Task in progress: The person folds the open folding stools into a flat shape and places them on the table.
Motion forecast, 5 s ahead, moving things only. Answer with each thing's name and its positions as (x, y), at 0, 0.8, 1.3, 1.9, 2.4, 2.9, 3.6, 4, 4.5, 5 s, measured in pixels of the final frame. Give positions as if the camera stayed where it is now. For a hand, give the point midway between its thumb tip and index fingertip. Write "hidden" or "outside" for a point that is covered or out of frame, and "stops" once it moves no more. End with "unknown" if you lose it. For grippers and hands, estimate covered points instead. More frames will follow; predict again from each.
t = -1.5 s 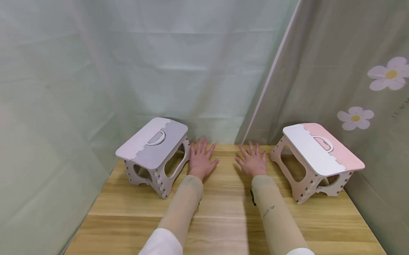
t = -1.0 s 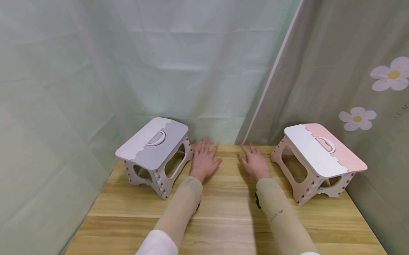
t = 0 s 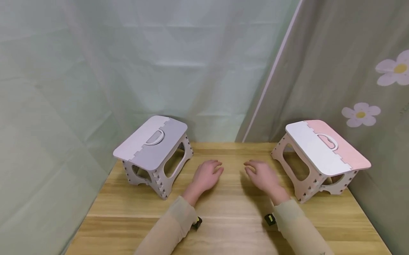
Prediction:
pink and white folding stool: (321, 158) (321, 158) (321, 158) (321, 158) (321, 158) (321, 157) (321, 157) (321, 157) (309, 157) (295, 158)
left hand: (216, 167) (210, 170) (207, 168) stops
right hand: (238, 167) (262, 170) (279, 171) (309, 170) (342, 175) (344, 175) (336, 168) (334, 168) (327, 167) (316, 164)

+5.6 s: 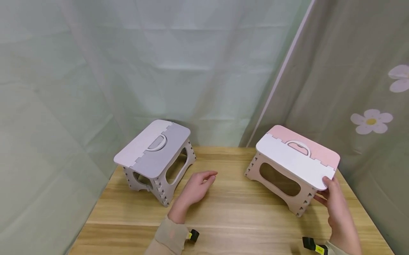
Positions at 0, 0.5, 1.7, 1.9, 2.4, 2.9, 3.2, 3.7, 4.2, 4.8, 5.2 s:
pink and white folding stool: (293, 166) (290, 167) (281, 166) (279, 167) (276, 167) (269, 167) (268, 166) (265, 167) (261, 168) (257, 168) (257, 168)
left hand: (209, 175) (210, 176) (213, 178) (213, 178) (215, 180) (216, 179) (217, 180) (217, 179) (218, 180) stops
right hand: (320, 174) (316, 176) (309, 176) (308, 176) (305, 175) (300, 174) (298, 173) (295, 173) (291, 173) (287, 172) (286, 171)

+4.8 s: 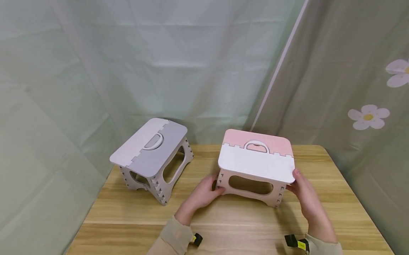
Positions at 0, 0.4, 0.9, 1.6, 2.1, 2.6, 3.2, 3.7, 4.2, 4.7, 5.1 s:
left hand: (218, 180) (218, 181) (215, 181) (213, 181) (214, 182) (214, 186) (213, 191) stops
right hand: (285, 168) (284, 168) (280, 170) (266, 188) (260, 186) stops

